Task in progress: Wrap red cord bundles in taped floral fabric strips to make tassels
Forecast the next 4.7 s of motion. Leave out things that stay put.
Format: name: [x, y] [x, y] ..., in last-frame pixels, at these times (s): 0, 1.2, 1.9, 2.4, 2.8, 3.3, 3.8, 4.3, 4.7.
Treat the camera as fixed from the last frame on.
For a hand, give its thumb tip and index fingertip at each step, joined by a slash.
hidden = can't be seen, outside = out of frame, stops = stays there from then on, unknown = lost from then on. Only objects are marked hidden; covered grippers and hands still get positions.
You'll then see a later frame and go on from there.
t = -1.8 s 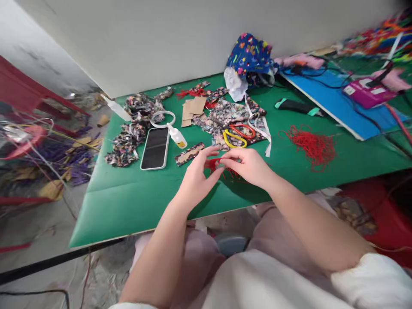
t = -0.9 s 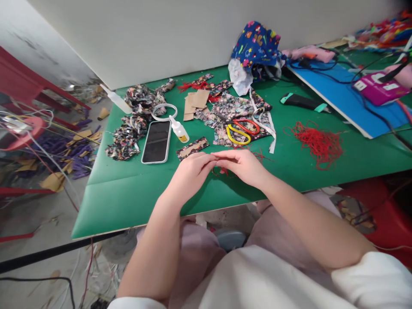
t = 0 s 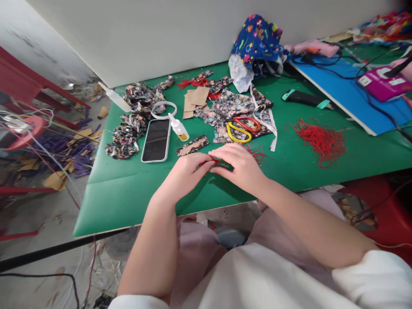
left hand: [214, 162]/[216, 168] [221, 158]/[219, 156] [219, 158]/[218, 157] [219, 160]/[220, 159] [217, 158]/[220, 157] [218, 160]/[220, 160] [219, 159]/[221, 158] [217, 160]/[221, 162] [218, 159]/[222, 162]
right hand: [213, 171]/[208, 156] [223, 153]/[221, 155] stops

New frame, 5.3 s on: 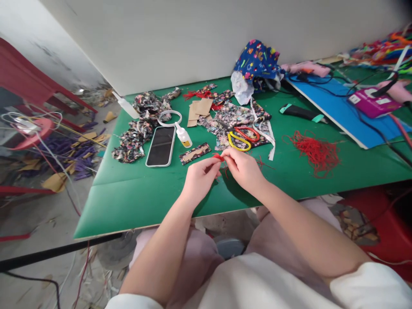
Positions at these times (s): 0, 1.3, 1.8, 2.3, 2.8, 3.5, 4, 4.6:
small red cord bundle: [218, 157] [221, 167] [223, 164] [223, 165] [220, 166] [218, 166] [221, 161] [222, 168]
left hand: [221, 164]/[223, 164] [224, 169]/[228, 149] [221, 166]/[225, 156] [220, 163]/[219, 160] [220, 164]/[219, 161] [227, 171]/[225, 153] [217, 162]/[219, 159] [219, 167]/[224, 164]
right hand: [226, 157]/[221, 158] [227, 161]/[221, 165] [226, 161]/[221, 164] [217, 174]/[215, 152] [220, 168]/[213, 160] [224, 162]/[220, 162] [227, 159]/[224, 160] unknown

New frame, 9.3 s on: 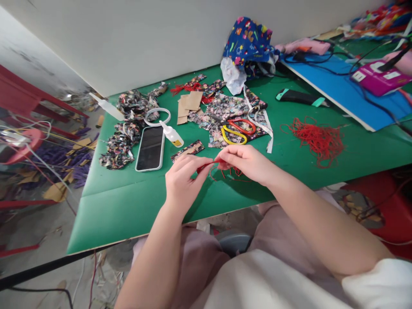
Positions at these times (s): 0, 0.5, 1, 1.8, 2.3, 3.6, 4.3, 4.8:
small red cord bundle: [216, 162] [217, 164] [218, 164] [216, 165] [215, 165] [214, 165] [207, 172] [192, 181]
left hand: [211, 166]/[214, 163] [213, 168]/[217, 164] [212, 168]/[216, 163] [212, 168]/[215, 163] [212, 168]/[216, 165] [211, 167]/[213, 165] [200, 176]/[204, 169] [191, 184]/[194, 178]
right hand: [219, 155]/[218, 163] [216, 162]/[219, 168] [217, 159]/[219, 165] [215, 160]/[216, 167] [214, 162]/[218, 167] [216, 163]/[219, 166] [217, 167]/[221, 172] [216, 170]/[219, 174]

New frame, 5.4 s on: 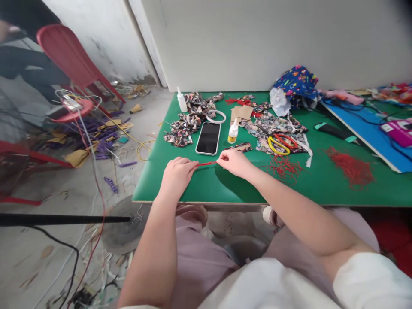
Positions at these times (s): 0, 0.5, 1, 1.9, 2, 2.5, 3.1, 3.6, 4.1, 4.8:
small red cord bundle: [203, 164] [183, 174] [192, 172] [188, 167] stops
white tape roll: [216, 117] [216, 117] [216, 117] [216, 117] [216, 117] [216, 117] [216, 117] [216, 117] [234, 105] [229, 122]
left hand: [198, 166]/[199, 164] [184, 174]/[185, 169] [197, 170]/[196, 171] [196, 166]/[195, 164] [199, 159]/[199, 156] [240, 152]/[240, 151] [242, 157]/[241, 152] [249, 156]/[248, 157] [229, 136]/[233, 134] [213, 127]/[213, 125]
right hand: [219, 161]/[220, 165] [206, 166]/[208, 168] [206, 167]/[208, 168] [240, 169]/[237, 164] [251, 169]/[248, 161] [287, 168]/[281, 163] [233, 139]/[233, 126] [237, 121]/[229, 116] [238, 97]/[236, 96] [241, 111]/[235, 109]

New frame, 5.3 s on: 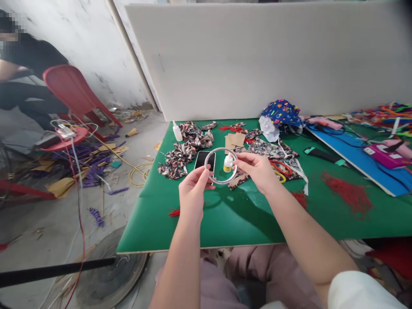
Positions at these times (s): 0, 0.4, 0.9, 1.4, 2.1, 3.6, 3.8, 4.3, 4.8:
white tape roll: [221, 167] [224, 168] [229, 171] [221, 168] [218, 179] [213, 178] [205, 176] [206, 176] [210, 182]
left hand: [208, 170]/[209, 166] [209, 171]/[210, 167] [226, 184]/[227, 180] [206, 181]/[210, 171] [209, 179]/[208, 170] [220, 187]/[224, 180] [215, 185]/[216, 179] [217, 185]/[217, 179] [219, 186]/[215, 171]
right hand: [234, 161]/[231, 155] [241, 165]/[233, 153] [237, 169]/[234, 157] [229, 181]/[225, 157] [227, 186]/[221, 177] [228, 177]/[226, 178] [227, 179]/[227, 180] [223, 185]/[215, 181] [224, 184]/[220, 185]

